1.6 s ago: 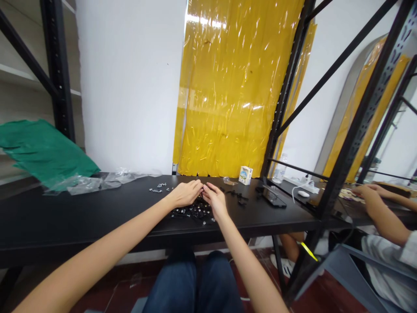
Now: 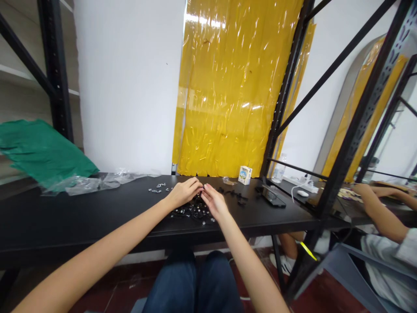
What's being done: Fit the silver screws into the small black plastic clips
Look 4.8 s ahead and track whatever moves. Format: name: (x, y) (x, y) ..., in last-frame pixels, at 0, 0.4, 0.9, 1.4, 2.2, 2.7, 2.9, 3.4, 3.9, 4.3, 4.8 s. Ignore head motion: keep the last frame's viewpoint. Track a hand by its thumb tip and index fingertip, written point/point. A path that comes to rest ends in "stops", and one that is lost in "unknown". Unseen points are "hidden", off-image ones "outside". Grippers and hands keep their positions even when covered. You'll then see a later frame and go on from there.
small black plastic clip: (203, 187) (203, 187) (202, 188) (201, 186) (188, 170) (190, 171) (190, 171) (190, 174) (192, 174) stops
left hand: (201, 190)/(201, 187) (200, 189)/(201, 187) (200, 189)/(201, 187) (201, 190)/(203, 184) (186, 171)/(187, 171) (189, 173)/(189, 173) (189, 173)/(189, 173) (190, 174)/(189, 175) (191, 176)/(190, 177) (192, 175)/(190, 176) (192, 173)/(192, 172)
right hand: (206, 187)/(208, 184) (205, 187)/(208, 184) (205, 187)/(208, 183) (205, 187)/(208, 184) (189, 168)/(190, 168) (192, 171)/(192, 171) (192, 171)/(192, 170) (192, 172)/(193, 170) (192, 172)/(194, 170) (193, 172)/(195, 169) (195, 171)/(197, 168)

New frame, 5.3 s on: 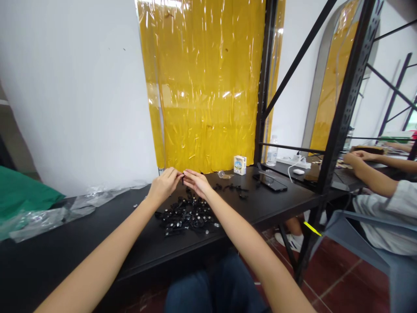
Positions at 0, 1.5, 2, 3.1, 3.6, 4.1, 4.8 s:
right hand: (185, 173)/(186, 170) (184, 177)/(186, 173) (184, 177)/(187, 173) (187, 177)/(190, 172) (185, 179)/(187, 175) (184, 179)/(183, 178) (184, 180)/(183, 178)

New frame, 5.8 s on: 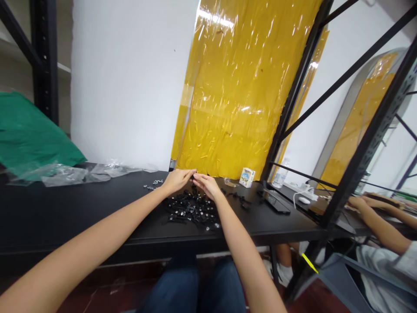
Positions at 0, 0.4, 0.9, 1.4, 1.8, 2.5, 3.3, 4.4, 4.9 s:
left hand: (195, 171)/(192, 179) (195, 172)/(194, 173) (195, 173)/(192, 176) (195, 172)/(192, 178) (194, 172)/(192, 175) (193, 173)/(190, 175) (178, 163)/(173, 166) (196, 177)/(195, 177) (195, 174)/(194, 176)

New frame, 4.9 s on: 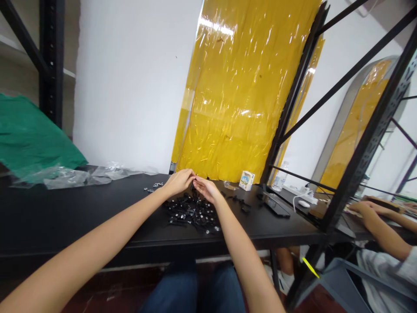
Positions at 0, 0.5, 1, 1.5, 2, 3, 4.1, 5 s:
left hand: (195, 177)/(195, 179) (197, 179)/(197, 179) (197, 181)/(196, 180) (197, 178)/(196, 178) (195, 174)/(193, 170) (195, 190)/(196, 189) (189, 200)/(191, 201) (188, 201)/(191, 201)
right hand: (197, 179)/(195, 177) (198, 177)/(196, 178) (197, 181)/(196, 176) (198, 180)/(197, 176) (196, 178)/(193, 176) (197, 179)/(197, 176) (232, 174)/(232, 175) (216, 168)/(216, 171)

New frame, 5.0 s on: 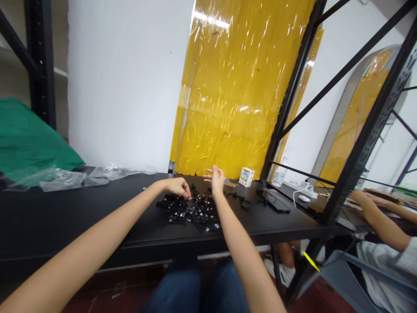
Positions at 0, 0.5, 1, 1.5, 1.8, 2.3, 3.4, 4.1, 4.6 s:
small black plastic clip: hidden hidden hidden hidden hidden (184, 199) (194, 180) (193, 178) (192, 177)
left hand: (187, 200)/(190, 199) (186, 194)/(187, 195) (175, 181)/(174, 181) (187, 195)/(180, 196) (179, 201)/(183, 197) (183, 200)/(186, 195) (195, 178)/(194, 179) (195, 174)/(193, 177) (194, 173)/(192, 177)
right hand: (215, 166)/(214, 168) (212, 166)/(212, 169) (210, 167)/(210, 170) (207, 169)/(205, 172) (205, 171)/(203, 173) (196, 176)/(196, 178) (196, 175)/(195, 172) stops

